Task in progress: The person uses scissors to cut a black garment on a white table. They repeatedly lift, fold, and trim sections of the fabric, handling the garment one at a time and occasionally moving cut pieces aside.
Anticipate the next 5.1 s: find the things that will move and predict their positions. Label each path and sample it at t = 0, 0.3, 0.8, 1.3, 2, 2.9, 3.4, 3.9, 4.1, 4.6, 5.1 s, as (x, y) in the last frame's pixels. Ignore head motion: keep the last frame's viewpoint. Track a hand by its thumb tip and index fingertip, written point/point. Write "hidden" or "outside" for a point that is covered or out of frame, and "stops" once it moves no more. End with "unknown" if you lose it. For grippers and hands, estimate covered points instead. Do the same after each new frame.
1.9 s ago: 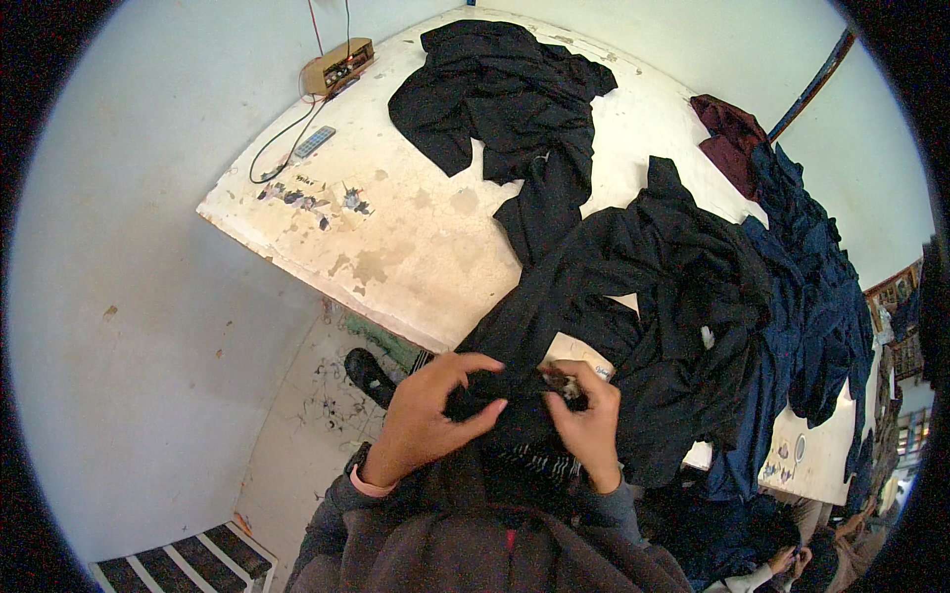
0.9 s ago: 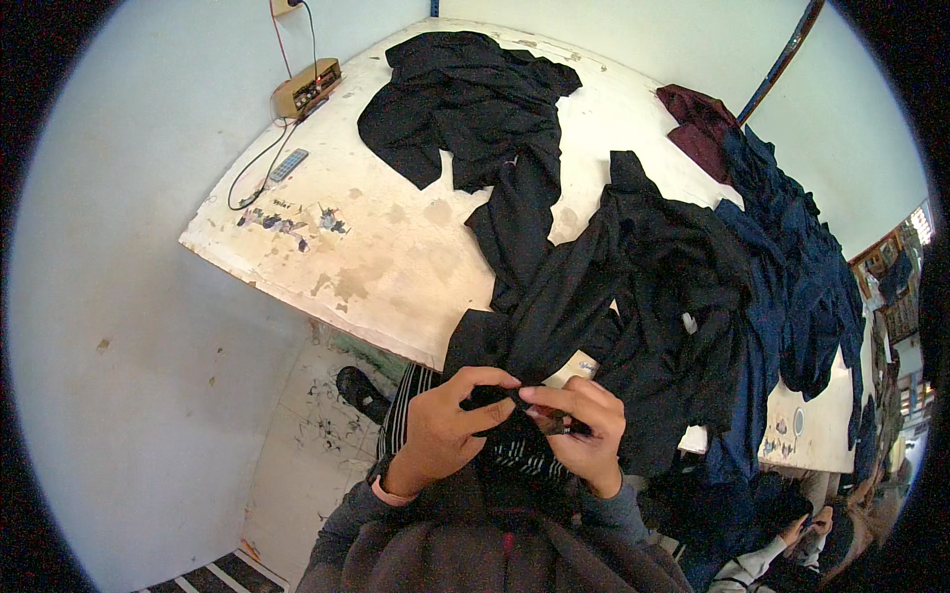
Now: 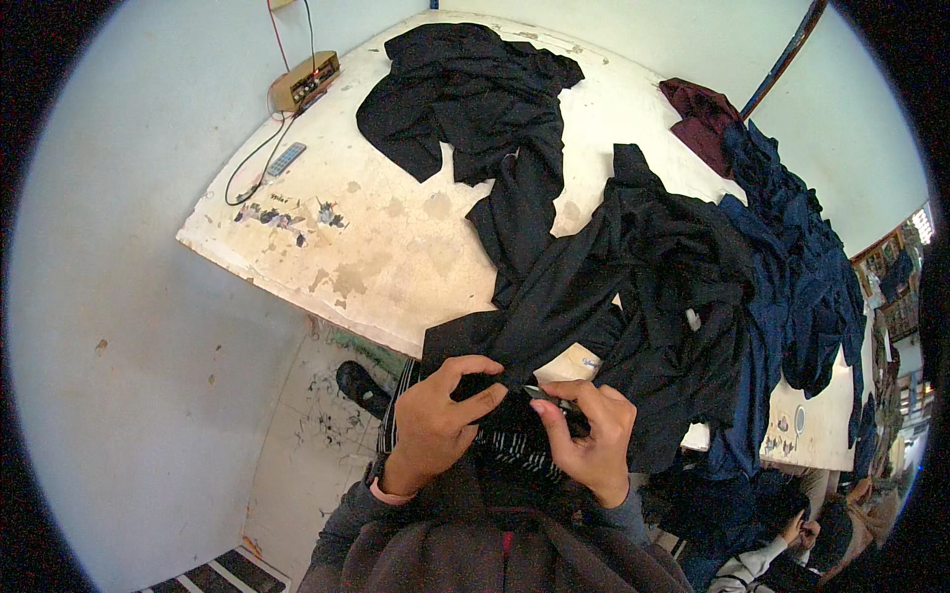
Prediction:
small thread snips: (552, 399) (546, 401) (574, 391) (541, 383) (556, 389) (567, 368) (536, 413) (501, 429) (501, 440) hidden hidden
left hand: (478, 403)/(503, 386) (491, 403)/(509, 391) (505, 398)/(511, 376) (514, 409)/(520, 389) (502, 400)/(506, 377) (435, 397)/(428, 378) (435, 407)/(451, 367) (473, 415)/(461, 379) (463, 421)/(447, 400) (457, 420)/(458, 395) (452, 415)/(458, 376)
right hand: (531, 405)/(546, 390) (531, 412)/(546, 393) (544, 399)/(564, 376) (529, 394)/(546, 367) (519, 397)/(543, 375) (522, 380)/(537, 357) (470, 417)/(491, 402) (495, 425)/(484, 393) (493, 434)/(475, 397) (492, 427)/(471, 401) (494, 439)/(477, 423)

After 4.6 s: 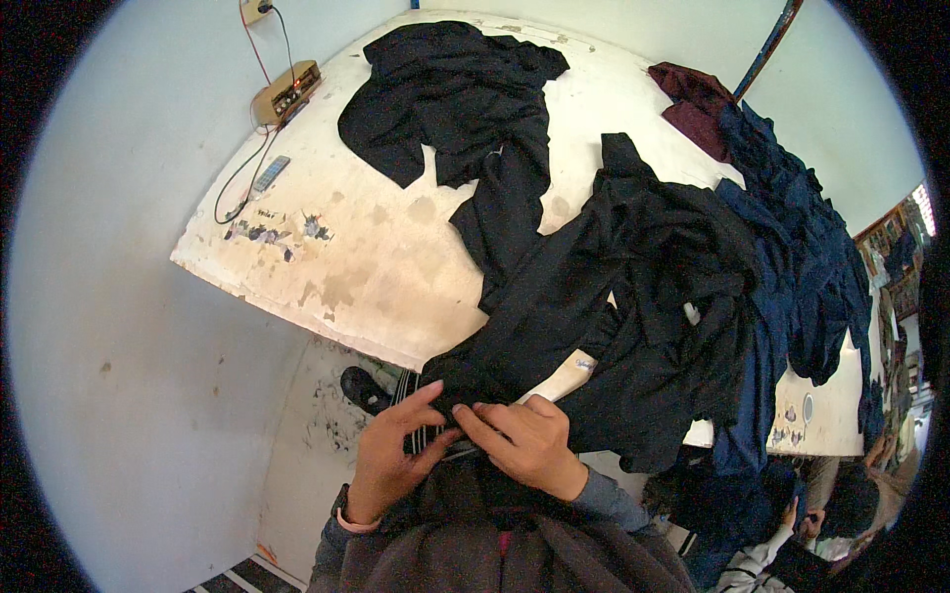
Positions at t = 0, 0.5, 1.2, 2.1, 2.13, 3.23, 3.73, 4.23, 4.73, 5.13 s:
black buttoned garment: (616, 294) (627, 295) (634, 287) (529, 296) (530, 292) (515, 321) (520, 320) (580, 85) (509, 254) (501, 267)
small thread snips: hidden hidden (560, 437) (581, 360) (583, 357) (730, 283) (692, 274) hidden (713, 384) (597, 426)
left hand: (448, 428)/(446, 405) (442, 424)/(444, 386) (473, 297)/(470, 268) (336, 314)/(319, 274) (338, 310)/(329, 275) (342, 264)/(346, 259) (387, 271)/(389, 288) unknown
right hand: (484, 434)/(459, 410) (483, 447)/(463, 433) (537, 426)/(540, 401) (594, 361)/(594, 316) (596, 363)/(587, 319) (716, 279)/(719, 260) (673, 279)/(681, 256) unknown

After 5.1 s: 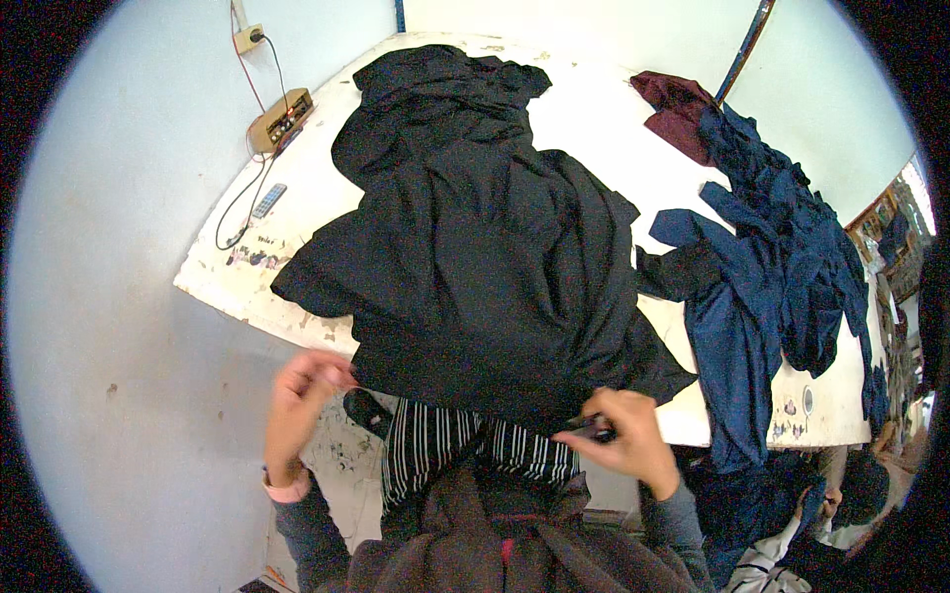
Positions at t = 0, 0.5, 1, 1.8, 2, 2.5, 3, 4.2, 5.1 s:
black buttoned garment: (490, 282) (486, 294) (486, 298) (481, 296) (479, 299) (479, 300) (480, 300) (471, 307) (492, 297)
small thread snips: (591, 430) (557, 471) (540, 406) (533, 407) (533, 409) (499, 399) (493, 401) (536, 461) (480, 393)
left hand: (340, 374)/(348, 361) (499, 431)/(498, 407) (501, 422)/(488, 381) (502, 426)/(494, 390) (461, 407)/(470, 384) (445, 413)/(474, 390) (454, 419)/(480, 395) (364, 399)/(367, 370) (433, 411)/(450, 391)
right hand: (563, 439)/(585, 419) (547, 464)/(545, 450) (537, 419)/(543, 395) (533, 417)/(537, 406) (530, 416)/(535, 403) (496, 411)/(502, 391) (491, 411)/(496, 392) (542, 466)/(536, 442) (472, 397)/(463, 364)

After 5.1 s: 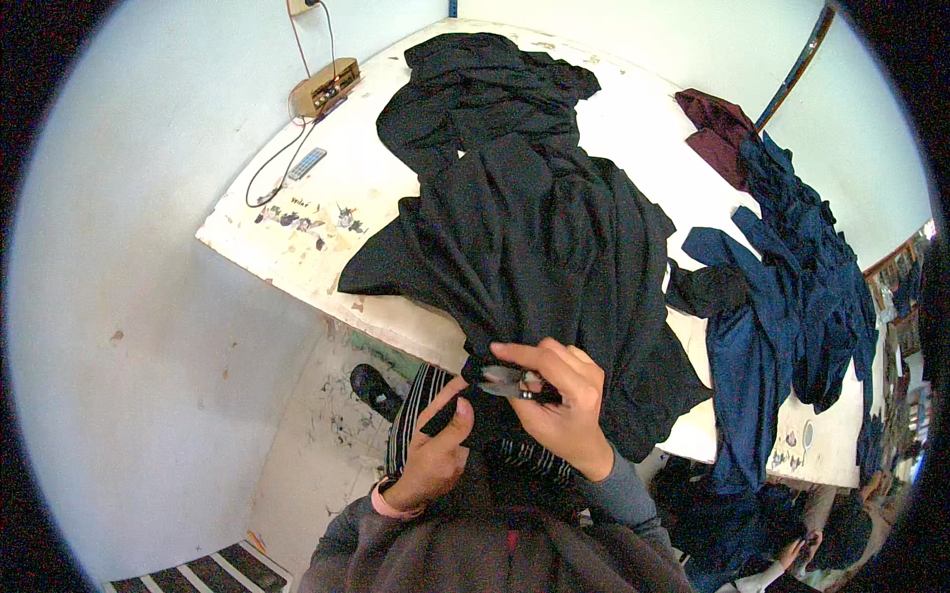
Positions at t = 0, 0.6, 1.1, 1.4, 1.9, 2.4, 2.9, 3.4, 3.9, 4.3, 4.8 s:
black buttoned garment: (537, 289) (538, 287) (537, 285) (539, 286) (509, 298) (507, 295) (513, 301) (518, 294) (511, 289) (518, 284) (517, 283)
small thread snips: (517, 382) (528, 384) (514, 377) (516, 379) (658, 345) (671, 387) (652, 394) (618, 434) (596, 435) (595, 409) (579, 410)
left hand: (462, 396)/(477, 378) (463, 409)/(474, 371) (465, 399)/(477, 359) (476, 406)/(480, 365) (294, 257)/(279, 244) (352, 370)/(357, 381) (515, 443)/(523, 423) (490, 404)/(508, 371) (497, 380)/(509, 339) (480, 392)/(491, 336) (484, 397)/(498, 345)
right hand: (506, 386)/(505, 351) (514, 399)/(531, 371) (507, 389)/(519, 368) (511, 391)/(524, 370) (646, 359)/(661, 337) (670, 387)/(675, 373) (646, 400)/(655, 385) (595, 432)/(615, 415) (567, 437)/(594, 421) (569, 413)/(593, 393) (552, 414)/(574, 397)

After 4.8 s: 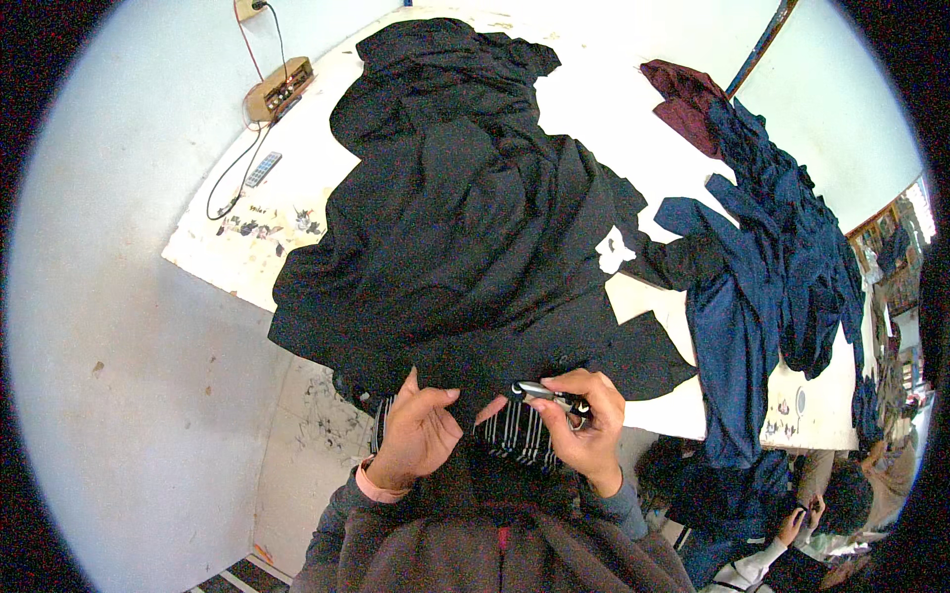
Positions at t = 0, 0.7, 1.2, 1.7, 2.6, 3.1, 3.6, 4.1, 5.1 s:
black buttoned garment: (475, 270) (479, 273) (477, 271) (477, 274) (475, 275) (474, 276) (473, 281) (466, 280) (471, 290)
small thread snips: (554, 397) (552, 434) (577, 442) (562, 425) (546, 402) (563, 398) (496, 441) (537, 415) (528, 313)
left hand: (452, 392)/(462, 336) (511, 425)/(519, 399) (486, 412)/(490, 408) (483, 414)/(487, 413) (503, 400)/(499, 389) (508, 420)/(483, 357) (480, 393)/(439, 345) (460, 430)/(489, 411) (516, 368)/(497, 333)
right hand: (525, 404)/(546, 384) (548, 432)/(535, 409) (534, 444)/(565, 411) (529, 433)/(547, 410) (528, 414)/(552, 394) (530, 401)/(545, 378) (517, 435)/(489, 409) (541, 402)/(534, 363) (528, 321)/(534, 291)

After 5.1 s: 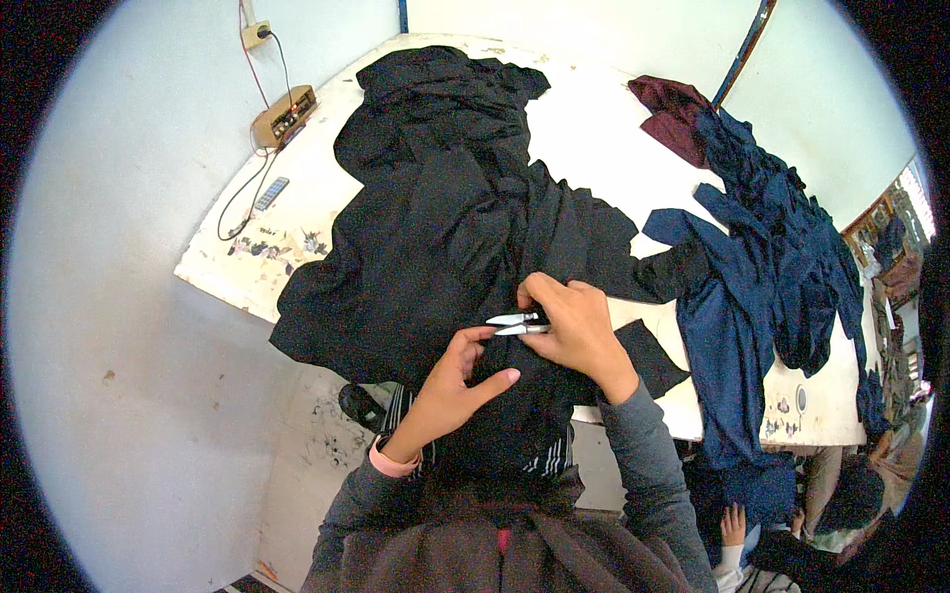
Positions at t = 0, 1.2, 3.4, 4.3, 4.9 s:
black buttoned garment: (468, 304) (449, 339) (430, 316) stops
small thread snips: (521, 323) hidden (475, 308) (573, 287) (612, 309)
left hand: (512, 375)/(493, 344) (232, 324)/(217, 296) (439, 277)/(442, 281) (366, 257)/(354, 253) (501, 342)/(498, 292)
right hand: (522, 331)/(525, 302) (778, 302)/(784, 280) (467, 313)/(486, 295) (549, 292)/(579, 267) (578, 317)/(589, 290)

